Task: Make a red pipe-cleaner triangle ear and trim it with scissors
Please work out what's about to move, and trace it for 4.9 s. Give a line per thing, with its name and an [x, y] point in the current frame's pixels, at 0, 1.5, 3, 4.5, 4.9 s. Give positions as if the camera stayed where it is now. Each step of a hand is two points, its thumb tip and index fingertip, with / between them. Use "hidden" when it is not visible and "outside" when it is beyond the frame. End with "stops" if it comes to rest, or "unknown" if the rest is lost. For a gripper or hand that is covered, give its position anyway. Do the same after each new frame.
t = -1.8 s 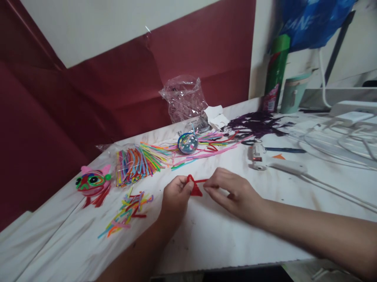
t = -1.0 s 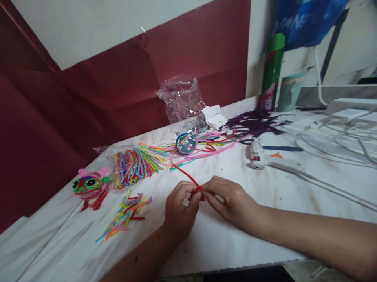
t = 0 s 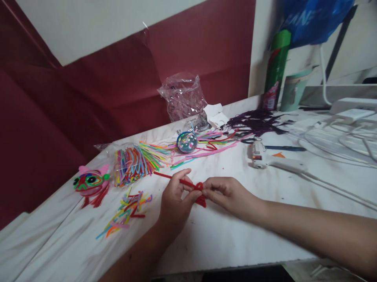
red pipe-cleaner triangle: [200, 196] [200, 191] [200, 192] [196, 187] [200, 190]
left hand: [198, 191]/[189, 172] [204, 197]/[205, 205] [188, 177]/[197, 186] [196, 187]/[196, 189] [199, 192]/[201, 194]
right hand: [203, 192]/[203, 200] [205, 192]/[202, 194] [206, 188]/[208, 191] [209, 183]/[208, 186] [206, 190]/[202, 195]

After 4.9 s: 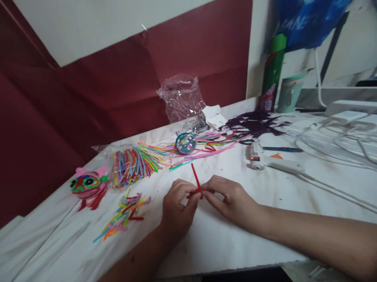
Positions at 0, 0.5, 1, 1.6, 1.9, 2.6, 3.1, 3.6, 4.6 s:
red pipe-cleaner triangle: [199, 192] [199, 197] [196, 195] [195, 193] [199, 195] [199, 197] [199, 200] [195, 203] [195, 195]
left hand: [198, 194]/[200, 196] [199, 195]/[188, 177] [196, 192]/[175, 164] [195, 194]/[180, 168] [197, 189]/[195, 189] [198, 191]/[198, 191] [199, 194]/[199, 199] [196, 193]/[195, 196] [191, 184]/[196, 194]
right hand: [205, 192]/[201, 197] [206, 198]/[202, 204] [200, 196]/[198, 200] [200, 191]/[200, 198] [202, 189]/[201, 195] [200, 190]/[202, 199] [203, 187]/[202, 192] [206, 198]/[201, 201] [202, 191]/[202, 195]

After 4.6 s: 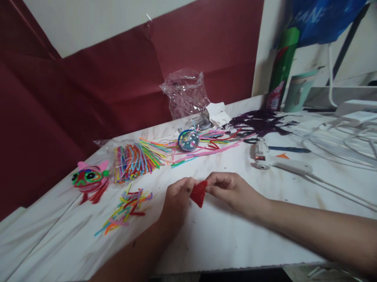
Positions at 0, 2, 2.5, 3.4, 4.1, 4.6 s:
red pipe-cleaner triangle: [199, 193] [196, 186] [196, 188] [201, 192] [193, 200] [199, 193]

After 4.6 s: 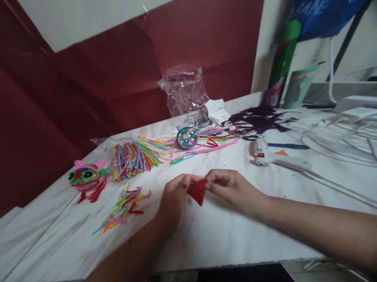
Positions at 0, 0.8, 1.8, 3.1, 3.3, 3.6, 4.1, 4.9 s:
red pipe-cleaner triangle: [198, 191] [200, 182] [201, 199] [204, 189] [204, 189] [206, 184] [199, 175] [198, 176]
left hand: [191, 177]/[198, 183] [201, 188]/[199, 192] [202, 187]/[200, 190] [194, 176]/[201, 183] [195, 176]/[201, 182] [202, 183]/[201, 190] [190, 173]/[195, 180] [187, 172]/[191, 176]
right hand: [206, 186]/[207, 190] [209, 179]/[211, 182] [207, 191]/[208, 195] [204, 180]/[207, 185] [206, 179]/[208, 183] [207, 170]/[210, 179] [203, 181]/[208, 184] [205, 182]/[207, 185]

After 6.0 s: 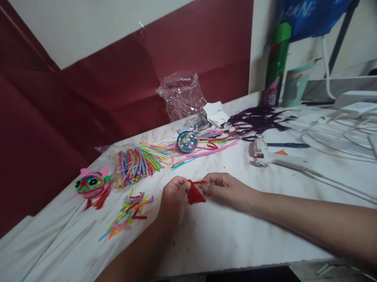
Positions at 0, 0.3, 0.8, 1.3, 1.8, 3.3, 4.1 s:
red pipe-cleaner triangle: [195, 194] [206, 200] [207, 209] [203, 189] [203, 190] [198, 200] [199, 192]
left hand: [191, 183]/[189, 187] [198, 187]/[198, 187] [191, 182]/[190, 182] [192, 183]/[192, 182] [198, 186]/[197, 188] [202, 196]/[202, 198] [206, 195]/[202, 195]
right hand: [201, 187]/[204, 193] [203, 185]/[206, 190] [208, 211]/[202, 207] [204, 187]/[206, 195] [201, 184]/[203, 192] [206, 194]/[204, 197] [204, 183]/[212, 189]

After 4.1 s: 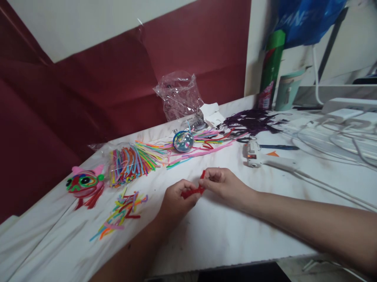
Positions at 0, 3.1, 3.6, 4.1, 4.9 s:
red pipe-cleaner triangle: [194, 191] hidden hidden [178, 181] [180, 187]
black-handled scissors: [241, 140] [236, 135] [239, 133] [251, 128] [209, 188]
right hand: [199, 182]/[206, 189] [240, 130]/[235, 131] [250, 133]/[238, 131] [254, 123]/[248, 123] [216, 204]/[204, 192]

